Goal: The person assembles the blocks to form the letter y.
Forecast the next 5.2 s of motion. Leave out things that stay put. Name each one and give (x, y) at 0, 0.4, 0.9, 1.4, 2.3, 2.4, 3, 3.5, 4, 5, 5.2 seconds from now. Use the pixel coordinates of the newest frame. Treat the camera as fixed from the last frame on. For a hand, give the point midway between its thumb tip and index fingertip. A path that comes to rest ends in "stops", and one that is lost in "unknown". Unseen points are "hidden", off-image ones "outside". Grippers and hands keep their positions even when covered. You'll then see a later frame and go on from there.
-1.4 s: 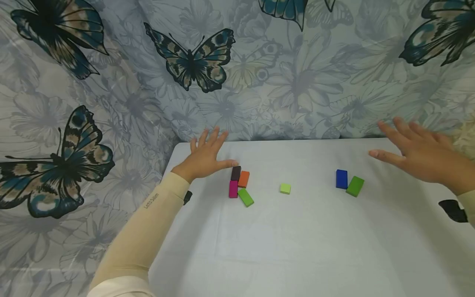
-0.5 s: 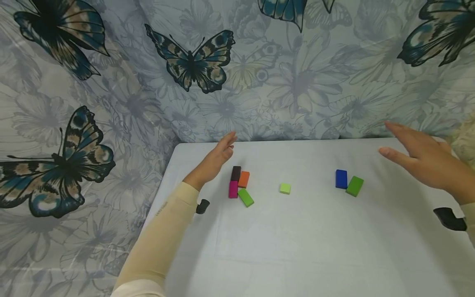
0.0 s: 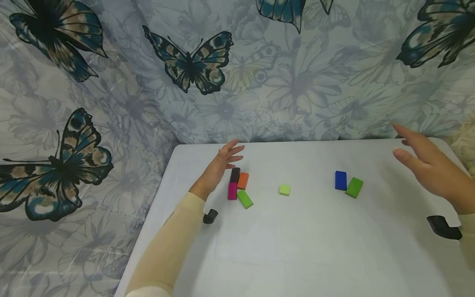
green rectangular block: (355, 187) (355, 187) (355, 187) (355, 187) (355, 187) (355, 187) (352, 187) (352, 186) (353, 186) (358, 176) (353, 174)
left hand: (238, 144) (244, 152) (256, 162) (272, 169) (293, 193) (293, 193) (293, 196) (293, 196) (292, 195) (290, 192) (290, 191)
right hand: (403, 135) (406, 141) (400, 152) (399, 161) (374, 178) (371, 179) (359, 188) (360, 187) (362, 187) (368, 176) (363, 175)

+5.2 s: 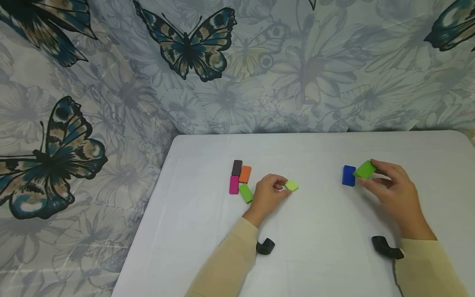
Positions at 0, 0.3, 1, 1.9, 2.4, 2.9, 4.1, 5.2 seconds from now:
green rectangular block: (365, 170) (355, 168) (325, 163) (312, 177) (310, 177) stops
right hand: (375, 171) (363, 170) (334, 164) (318, 177) stops

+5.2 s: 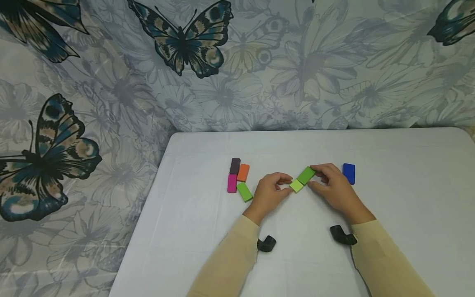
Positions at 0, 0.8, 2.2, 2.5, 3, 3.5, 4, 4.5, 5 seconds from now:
right hand: (317, 175) (317, 175) (335, 157) (348, 151) (368, 146) (382, 142) (388, 142) (388, 145) (384, 150)

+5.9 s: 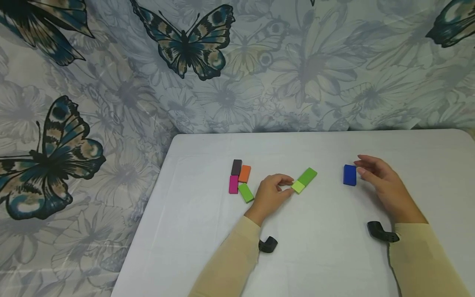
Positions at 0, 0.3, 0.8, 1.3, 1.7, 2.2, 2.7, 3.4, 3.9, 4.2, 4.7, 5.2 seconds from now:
right hand: (367, 163) (358, 168) (358, 174) (357, 173) (356, 173) (355, 175) (355, 175) (356, 175) (358, 173) (359, 171) stops

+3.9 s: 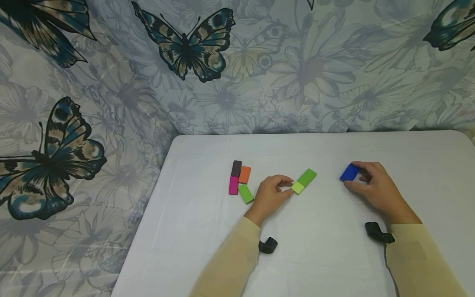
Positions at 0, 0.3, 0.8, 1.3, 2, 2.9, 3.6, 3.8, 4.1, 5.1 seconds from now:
blue rectangular block: (350, 172) (351, 171) (352, 171) (353, 170) (351, 167) (341, 162) (331, 157) (329, 157) (327, 158) (322, 163)
right hand: (357, 174) (358, 172) (359, 172) (360, 170) (359, 168) (350, 163) (338, 158) stops

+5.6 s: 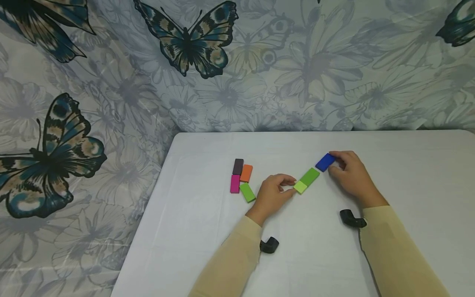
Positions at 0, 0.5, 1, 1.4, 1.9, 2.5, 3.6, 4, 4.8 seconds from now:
right hand: (339, 160) (337, 161) (336, 162) (335, 162) (334, 163) (335, 163) (336, 162) (335, 166) (320, 185)

